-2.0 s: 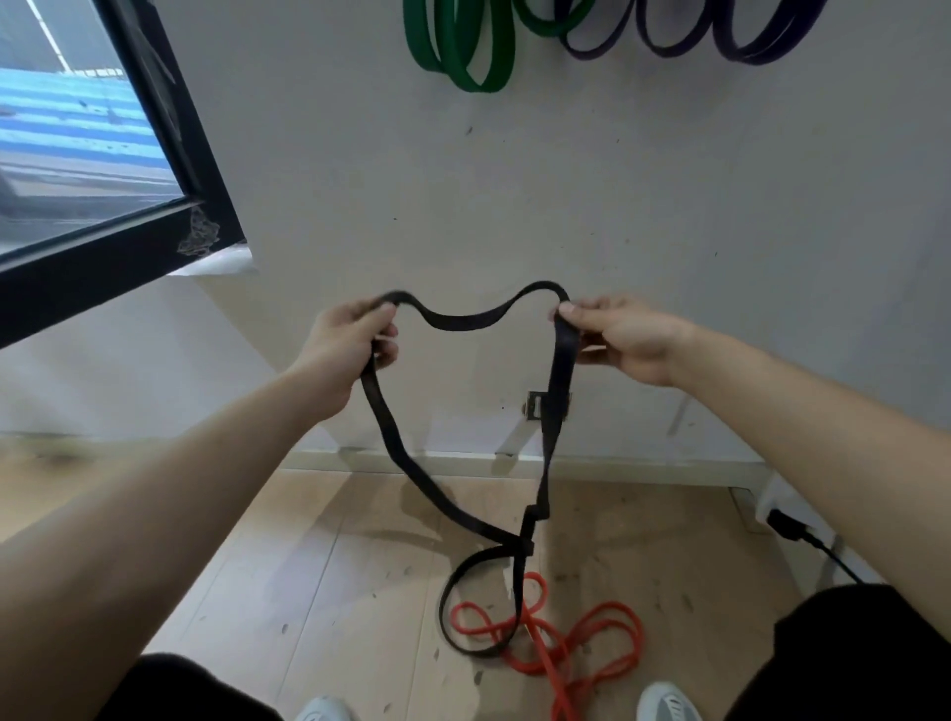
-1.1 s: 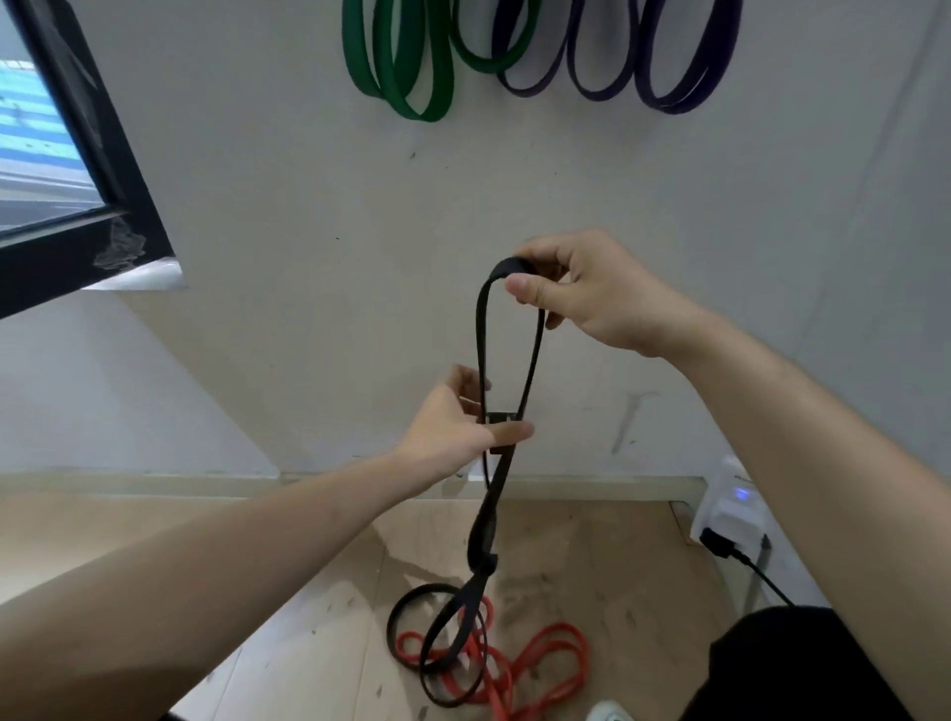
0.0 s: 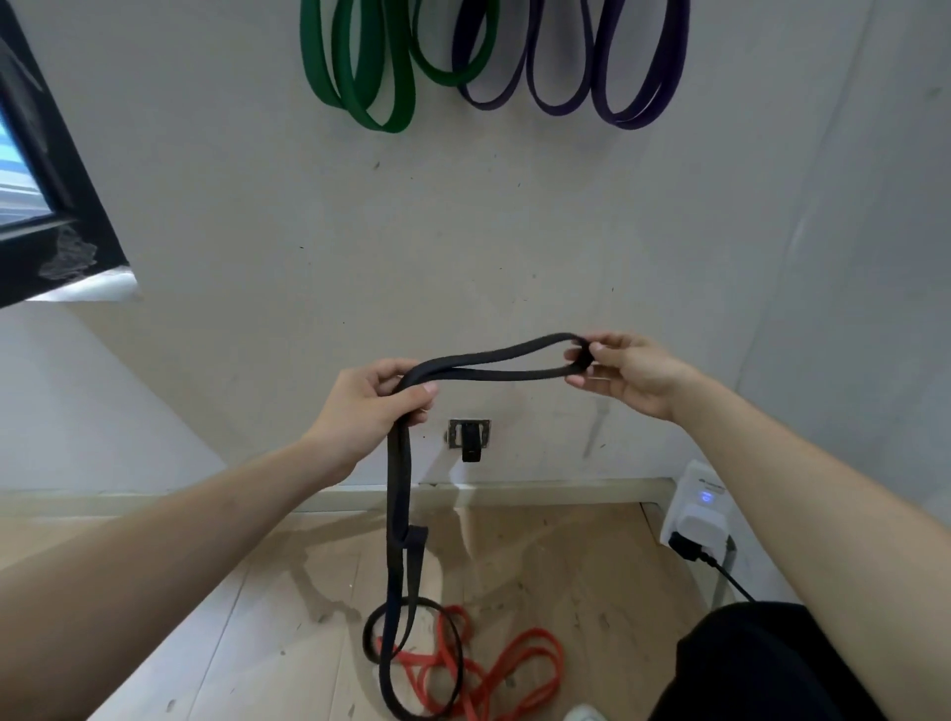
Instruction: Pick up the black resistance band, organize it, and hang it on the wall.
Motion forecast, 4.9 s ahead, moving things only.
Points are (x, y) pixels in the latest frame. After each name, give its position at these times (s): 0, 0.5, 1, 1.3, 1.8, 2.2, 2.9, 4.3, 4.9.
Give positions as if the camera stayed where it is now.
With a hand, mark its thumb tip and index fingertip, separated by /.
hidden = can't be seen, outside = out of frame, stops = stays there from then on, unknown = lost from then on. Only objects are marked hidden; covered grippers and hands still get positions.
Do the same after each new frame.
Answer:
black resistance band: (398, 446) (399, 460) (416, 448) (427, 403) (415, 354) (425, 313) (409, 343) (426, 372) (446, 307)
left hand: (432, 388)/(434, 382) (443, 391)/(447, 382) (449, 425)/(444, 409) (437, 440)/(433, 435) (397, 373)/(405, 368) (412, 331)/(426, 329) (417, 378)/(416, 372) (421, 403)/(423, 380) (399, 398)/(406, 378)
right hand: (590, 350)/(574, 347) (467, 409)/(458, 376) (455, 363)/(451, 350) (512, 272)/(513, 263) (547, 385)/(545, 376) (491, 450)/(489, 444) (424, 353)/(416, 344) (429, 386)/(432, 380) (507, 287)/(506, 284)

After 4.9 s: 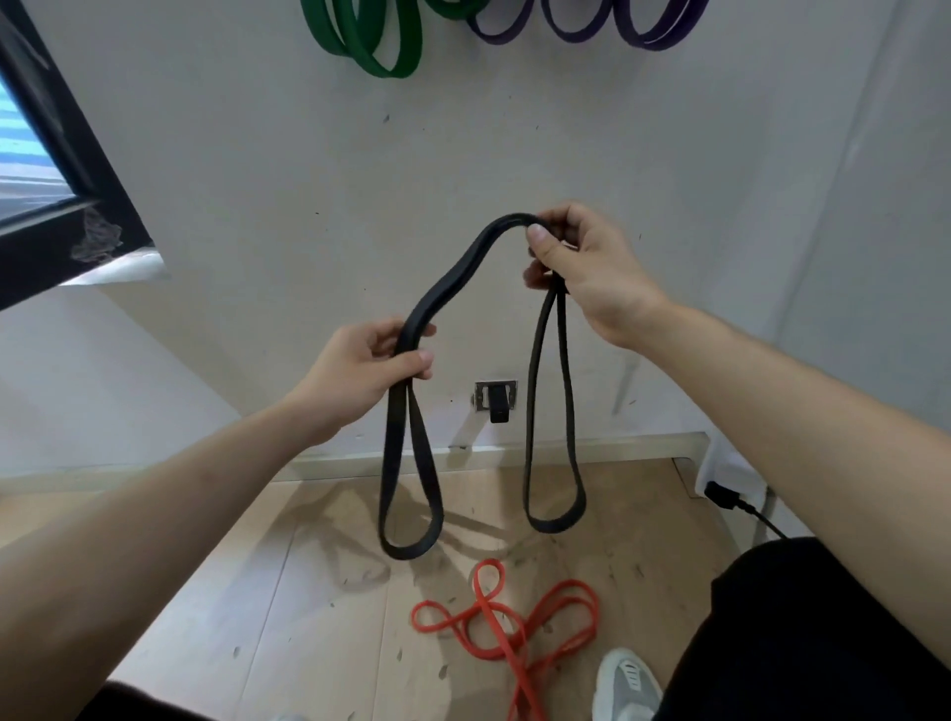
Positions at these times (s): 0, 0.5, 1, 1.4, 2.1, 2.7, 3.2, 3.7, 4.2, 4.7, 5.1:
black resistance band: (468, 260) (472, 298) (476, 288) (504, 289) (484, 337) (472, 341) (473, 352) (478, 321) (491, 308) (528, 280) (544, 298)
left hand: (426, 356)/(432, 336) (459, 323)/(471, 313) (467, 391)/(461, 382) (431, 369)/(436, 361) (427, 351)/(432, 342) (415, 320)/(404, 335) (415, 333)/(402, 360) (423, 339)/(424, 363) (427, 412)/(438, 378) (414, 421)/(409, 422) (395, 371)/(403, 357)
right hand: (530, 235)/(529, 232) (485, 369)/(477, 356) (490, 298)/(482, 287) (535, 321)/(532, 312) (477, 359)/(484, 352) (464, 375)/(453, 340) (466, 369)/(460, 379) (489, 333)/(495, 336) (506, 303)/(505, 304) (530, 277)/(534, 277) (549, 301)/(555, 298)

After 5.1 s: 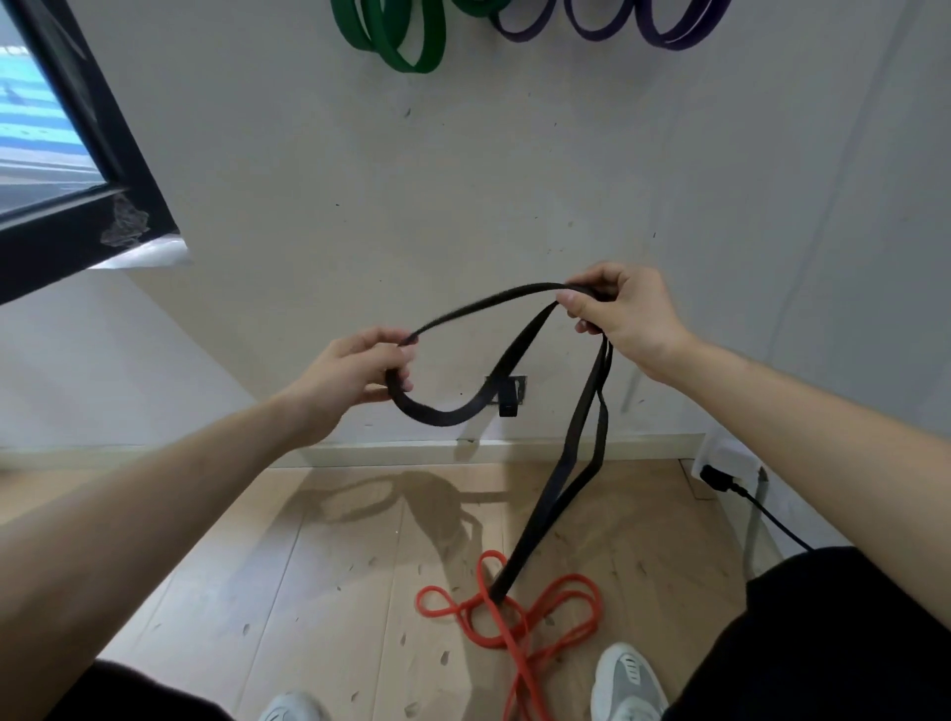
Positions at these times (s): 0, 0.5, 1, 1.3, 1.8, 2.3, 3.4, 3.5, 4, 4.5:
black resistance band: (557, 291) (545, 307) (521, 347) (501, 363) (480, 327) (487, 324) (462, 310) (462, 308) (474, 326) (471, 332)
left hand: (409, 359)/(417, 345) (373, 427)/(425, 375) (487, 399)/(483, 329) (483, 377)/(480, 368) (431, 314)/(443, 306) (446, 379)/(443, 352) (434, 361)/(430, 338) (449, 363)/(446, 337) (474, 336)/(451, 301) (460, 381)/(455, 323)
right hand: (562, 295)/(568, 292) (557, 306)/(557, 300) (508, 364)/(495, 342) (499, 386)/(492, 360) (506, 405)/(503, 400) (499, 347)/(503, 327) (497, 325)/(491, 306) (484, 323)/(476, 302) (470, 358)/(463, 315) (471, 349)/(459, 327)

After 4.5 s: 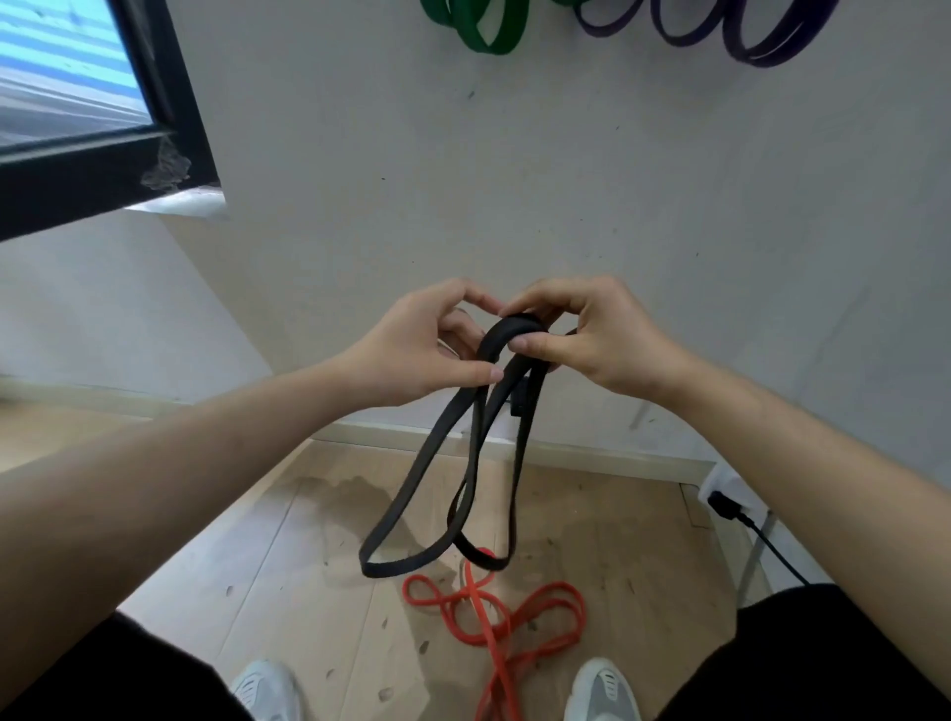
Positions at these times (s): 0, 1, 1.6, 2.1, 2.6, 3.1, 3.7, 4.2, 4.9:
black resistance band: (513, 326) (492, 351) (479, 360) (486, 367) (535, 301) (525, 336) (533, 297) outside outside
left hand: (494, 374)/(497, 314) (529, 403)/(526, 361) (502, 379)/(507, 365) (505, 388)/(505, 376) (514, 376)/(511, 354) (534, 358)/(543, 344) (528, 338)/(528, 315) outside outside
right hand: (510, 343)/(502, 319) (540, 306)/(536, 264) (577, 357)/(565, 313) (518, 372)/(518, 360) (627, 270)/(625, 269) (553, 402)/(534, 359) (551, 309)/(541, 292) outside outside

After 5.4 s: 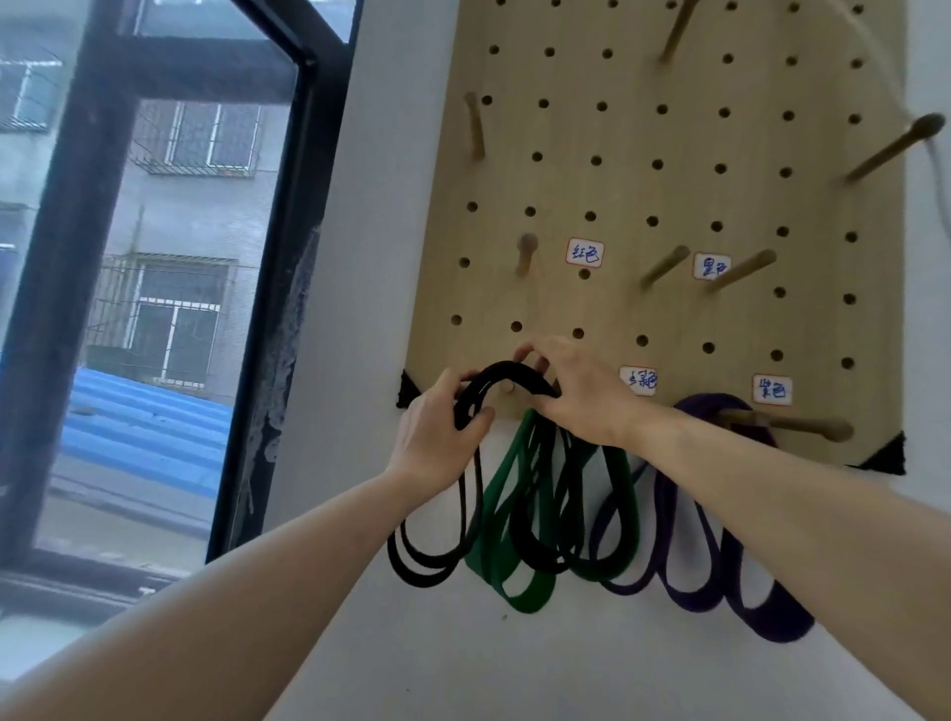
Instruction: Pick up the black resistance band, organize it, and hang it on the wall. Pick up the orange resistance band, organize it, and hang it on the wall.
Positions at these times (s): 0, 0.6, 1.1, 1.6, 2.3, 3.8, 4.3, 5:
black resistance band: (505, 373) (504, 373) (499, 411) (470, 555) stops
left hand: (489, 407)/(481, 374) (479, 399)/(495, 363) (486, 478)/(490, 434) outside unknown
right hand: (523, 390)/(511, 365) (525, 391)/(514, 361) (546, 437)/(545, 401) outside unknown

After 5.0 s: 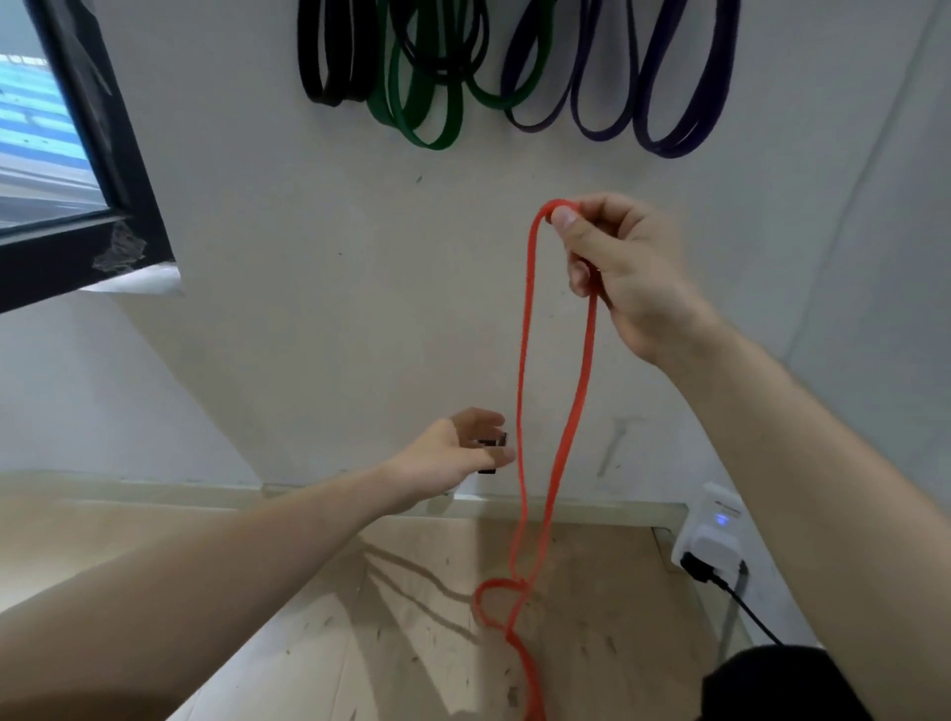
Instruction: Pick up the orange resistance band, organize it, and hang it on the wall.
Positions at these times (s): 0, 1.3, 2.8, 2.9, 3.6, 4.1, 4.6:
orange resistance band: (553, 483) (528, 541) (500, 486) (499, 490) (485, 524) (494, 505) (489, 505)
left hand: (512, 451)/(504, 424) (470, 426)/(467, 433) (336, 351)/(347, 344) (347, 375)/(355, 362) (454, 409)/(452, 421) (395, 380)/(402, 377) (463, 425)/(464, 418)
right hand: (559, 215)/(549, 221) (561, 466)/(556, 461) (481, 384)/(473, 395) (483, 391)/(473, 407) (471, 423)/(468, 442) (483, 413)/(479, 449) (476, 401)/(476, 436)

